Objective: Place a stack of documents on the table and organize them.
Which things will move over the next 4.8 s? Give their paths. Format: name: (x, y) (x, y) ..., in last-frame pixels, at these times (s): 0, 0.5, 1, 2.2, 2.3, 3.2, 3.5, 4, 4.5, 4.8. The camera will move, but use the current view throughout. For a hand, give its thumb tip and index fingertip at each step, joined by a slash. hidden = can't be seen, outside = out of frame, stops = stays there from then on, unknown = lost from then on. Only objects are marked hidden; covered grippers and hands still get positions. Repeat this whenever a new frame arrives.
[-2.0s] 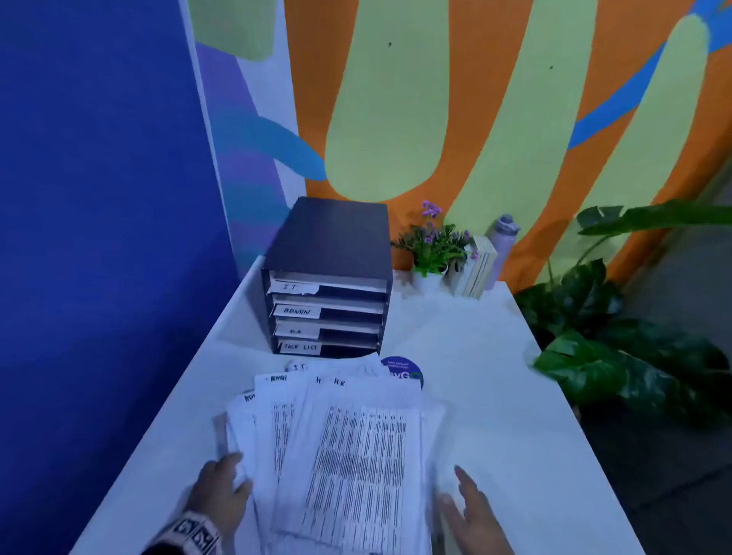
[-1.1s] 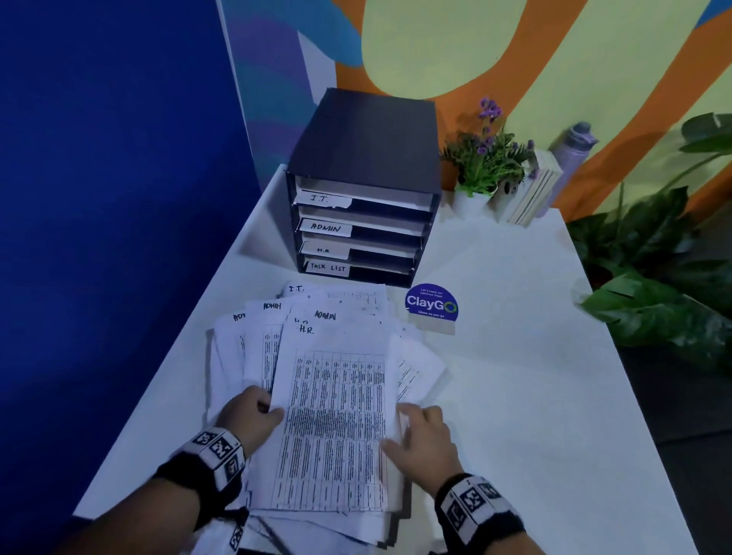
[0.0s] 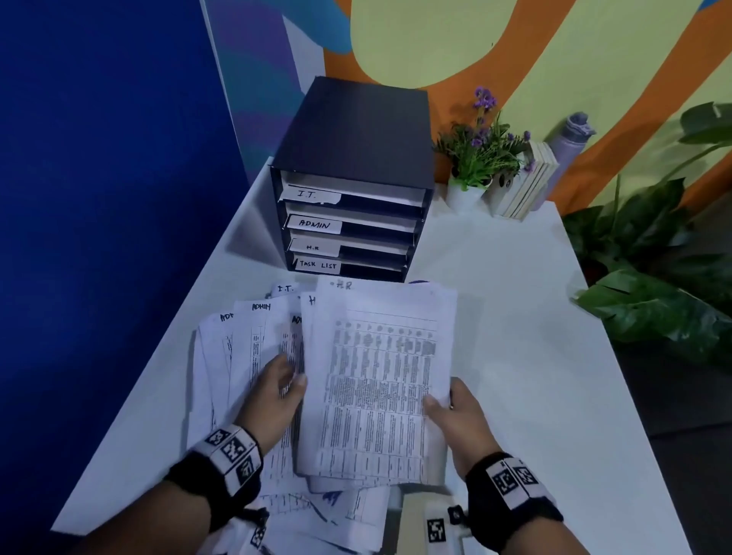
printed sheets marked H.R.: (377, 383) (420, 367) (509, 358) (549, 303) stops
printed sheets marked ADMIN: (274, 343) (274, 343) (274, 343) (337, 388) (346, 400) (365, 379) (353, 387) (343, 420) (355, 367) (361, 324)
left hand: (304, 379)/(289, 354) (343, 383)/(322, 337) (335, 418)/(324, 357) (328, 415)/(270, 369) (338, 424)/(285, 373) (272, 389)/(279, 378) (277, 400)/(273, 381) (229, 393)/(216, 376) (277, 354)/(293, 358) (295, 334)/(277, 317)
right hand: (424, 398)/(426, 383) (470, 395)/(481, 364) (486, 404)/(483, 372) (410, 381)/(417, 385) (408, 370)/(415, 389) (422, 382)/(426, 389) (403, 397)/(408, 387) (397, 405)/(396, 408) (410, 370)/(418, 350) (414, 365)/(449, 328)

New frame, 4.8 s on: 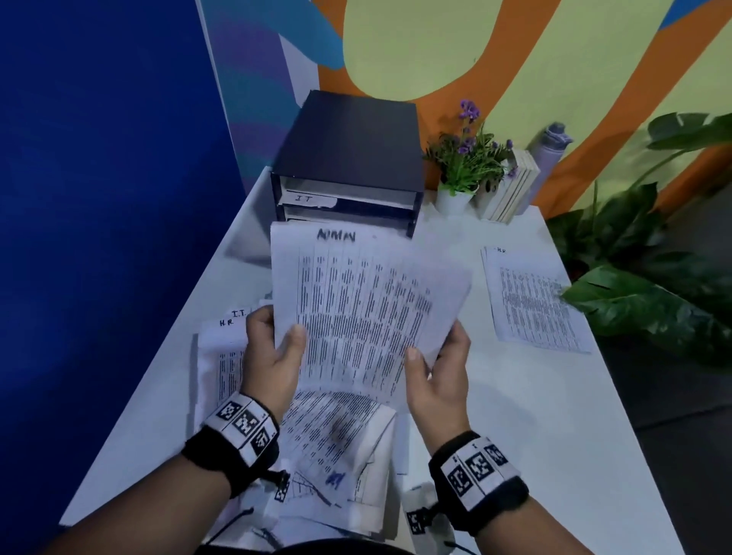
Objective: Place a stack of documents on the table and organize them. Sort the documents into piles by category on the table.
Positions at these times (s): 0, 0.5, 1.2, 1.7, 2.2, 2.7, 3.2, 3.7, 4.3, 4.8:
printed sheets marked ADMIN: (360, 315) (397, 310) (454, 290) (446, 285) stops
printed sheets marked TASK LIST: (332, 435) (332, 435) (349, 398) (345, 393) (358, 377) (368, 413) (439, 415) (532, 421) (580, 440) (580, 440)
printed sheets marked H.R.: hidden (275, 341) (275, 341) (275, 341) (305, 323) (283, 353) (322, 410) (330, 401) (344, 419) (368, 424)
left hand: (299, 326)/(282, 310) (328, 351)/(325, 328) (289, 402)/(269, 360) (280, 400)/(279, 385) (295, 384)/(286, 380) (317, 415)/(312, 401) (277, 412)/(264, 420) (281, 407)/(271, 399) (289, 405)/(282, 380) (293, 406)/(281, 374)
right hand: (411, 353)/(442, 316) (469, 373)/(468, 361) (497, 341)/(511, 327) (457, 353)/(443, 328) (415, 358)/(426, 346) (422, 380)/(441, 354) (483, 423)/(493, 384) (469, 442)/(474, 406) (438, 394)/(450, 382) (434, 383)/(432, 376)

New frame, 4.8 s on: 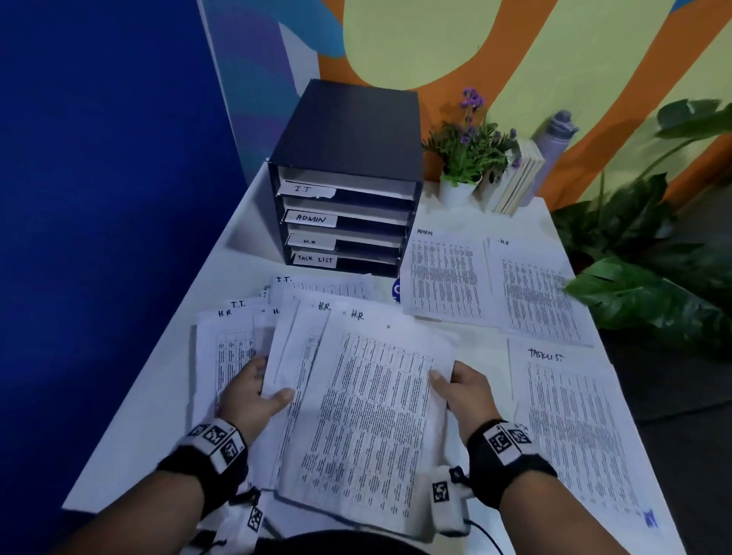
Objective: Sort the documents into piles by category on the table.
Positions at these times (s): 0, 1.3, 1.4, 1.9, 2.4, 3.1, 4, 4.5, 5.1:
printed sheets marked H.R.: (364, 414) (370, 415) (364, 415) (360, 431) (337, 405) (359, 337) (537, 286) (533, 283) (539, 281)
printed sheets marked ADMIN: hidden hidden hidden (353, 312) (353, 312) (353, 312) (353, 312) (356, 376) (349, 380)
left hand: (289, 396)/(278, 364) (278, 378)/(287, 368) (298, 390)/(310, 366) (257, 385)/(230, 362) (258, 382)/(275, 376) (326, 314)/(318, 302) (334, 386)/(297, 339) (317, 392)/(284, 340) (298, 381)/(289, 367)
right hand: (431, 375)/(428, 368) (426, 363)/(432, 375) (419, 362)/(421, 361) (413, 385)/(402, 370) (410, 369)/(415, 377) (406, 341)/(416, 321) (532, 341)/(532, 336) (548, 334)/(569, 331) (495, 317)/(492, 299)

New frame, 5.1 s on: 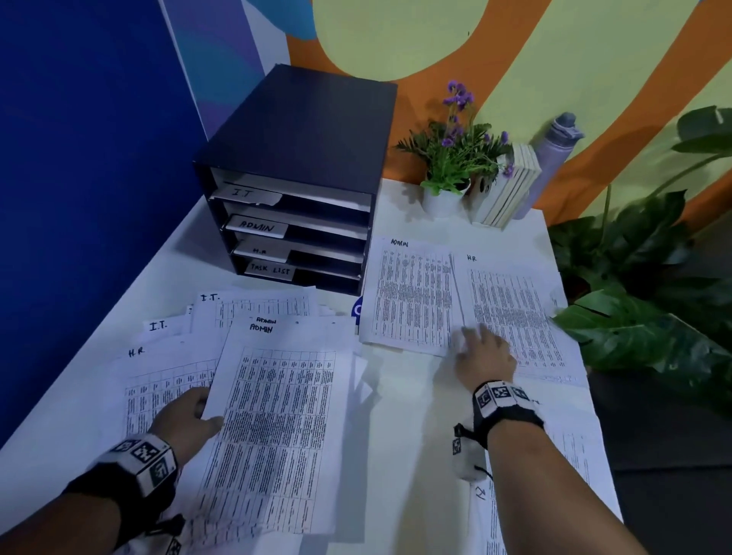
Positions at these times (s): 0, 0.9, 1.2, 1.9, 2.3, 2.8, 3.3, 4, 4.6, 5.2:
printed sheets marked ADMIN: (274, 423) (275, 421) (274, 418) (302, 410) (331, 354) (438, 311) (411, 284) (402, 294) stops
printed sheets marked H.R.: (154, 395) (154, 395) (154, 395) (154, 395) (154, 395) (154, 395) (154, 395) (181, 451) (207, 467) (237, 472)
loose stack of mixed documents: (177, 332) (177, 332) (177, 332) (177, 332) (177, 332) (177, 332) (177, 332) outside (121, 508) (207, 335)
left hand: (221, 418)/(216, 398) (223, 417)/(219, 400) (223, 407)/(219, 399) (237, 394)/(239, 389) (244, 364)/(246, 339) (240, 447)/(234, 378) (193, 421)/(172, 371) (157, 444)/(127, 385) (185, 454)/(165, 399) (194, 366)/(193, 373)
right hand: (464, 351)/(463, 329) (484, 362)/(473, 334) (464, 346)/(466, 313) (380, 383)/(383, 391) (391, 399)/(410, 381) (483, 346)/(485, 343) (408, 343)/(413, 323) (283, 442)/(316, 385) (270, 446)/(306, 404) (317, 447)/(329, 427)

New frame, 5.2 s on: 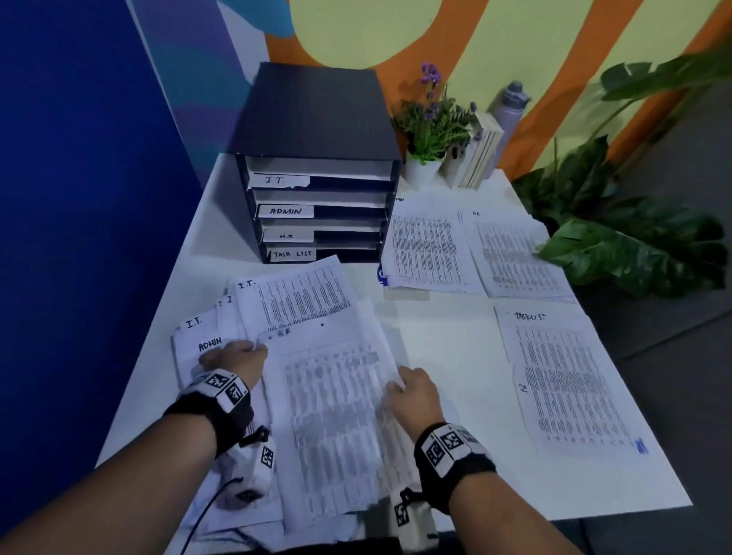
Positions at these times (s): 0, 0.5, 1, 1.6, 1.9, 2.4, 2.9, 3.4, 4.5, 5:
printed sheets marked H.R.: (334, 418) (334, 386) (351, 361) (447, 294) (519, 248) (516, 251) (508, 249) stops
printed sheets marked I.T.: (297, 298) (304, 282) (276, 316) (342, 299) (394, 310) (405, 314) (414, 311) (410, 329) (348, 405) (357, 392)
printed sheets marked TASK LIST: hidden hidden hidden (403, 380) (449, 383) (470, 381) (474, 381) (362, 315) (319, 518) (336, 429)
left hand: (264, 343)/(258, 354) (264, 340)/(255, 333) (287, 353)/(266, 327) (326, 339)/(314, 320) (368, 344)/(353, 325) (383, 346)/(370, 333) (391, 339)/(373, 332) (334, 350)/(338, 335) (264, 401)/(261, 402) (294, 378)/(297, 396)
right hand: (393, 382)/(394, 368) (384, 362)/(386, 370) (406, 349)/(400, 336) (498, 307)/(503, 297) (570, 273)/(577, 251) (527, 271)/(527, 266) (485, 265)/(479, 264) (456, 315)/(450, 308) (416, 380)/(412, 379) (411, 360)/(410, 363)

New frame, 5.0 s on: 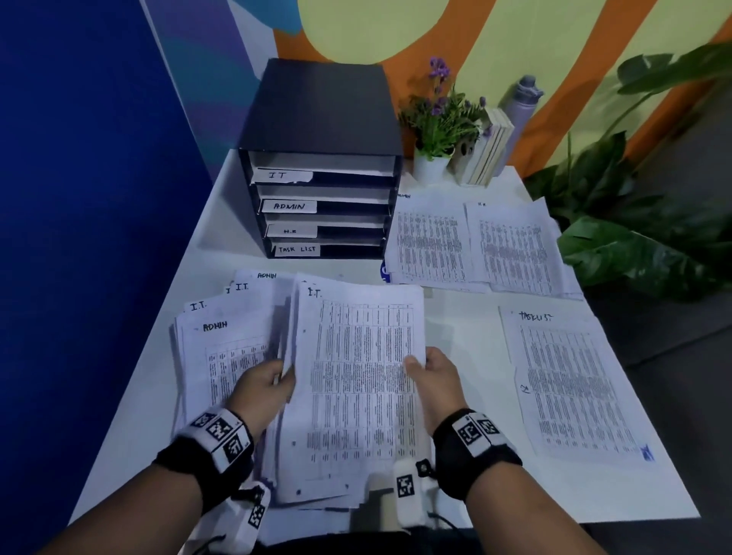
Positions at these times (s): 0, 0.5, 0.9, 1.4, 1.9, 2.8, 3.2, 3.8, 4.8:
printed sheets marked I.T.: (355, 387) (466, 368) (459, 362) (466, 358) stops
printed sheets marked TASK LIST: (328, 421) (344, 344) (358, 330) (531, 349) (587, 380) (565, 370) stops
printed sheets marked ADMIN: (229, 366) (229, 366) (229, 366) (229, 366) (229, 366) (336, 410) (336, 399) (317, 408) (370, 346)
loose stack of mixed documents: (263, 303) (263, 303) (263, 303) (263, 303) (263, 303) (263, 303) (258, 364) (242, 364) (245, 343)
left hand: (292, 371)/(294, 388) (290, 353)/(304, 330) (303, 342)/(321, 319) (339, 353)/(316, 314) (337, 366)/(312, 331) (302, 393)/(288, 352) (260, 406)/(238, 372) (246, 396)/(233, 410) (314, 339)/(314, 325)
right hand: (409, 357)/(408, 360) (506, 355)/(519, 323) (437, 359)/(441, 339) (589, 368)/(582, 347) (540, 391)/(537, 358) (380, 373)/(384, 362) (391, 374)/(391, 374) (377, 384)/(382, 385) (429, 327)/(428, 326)

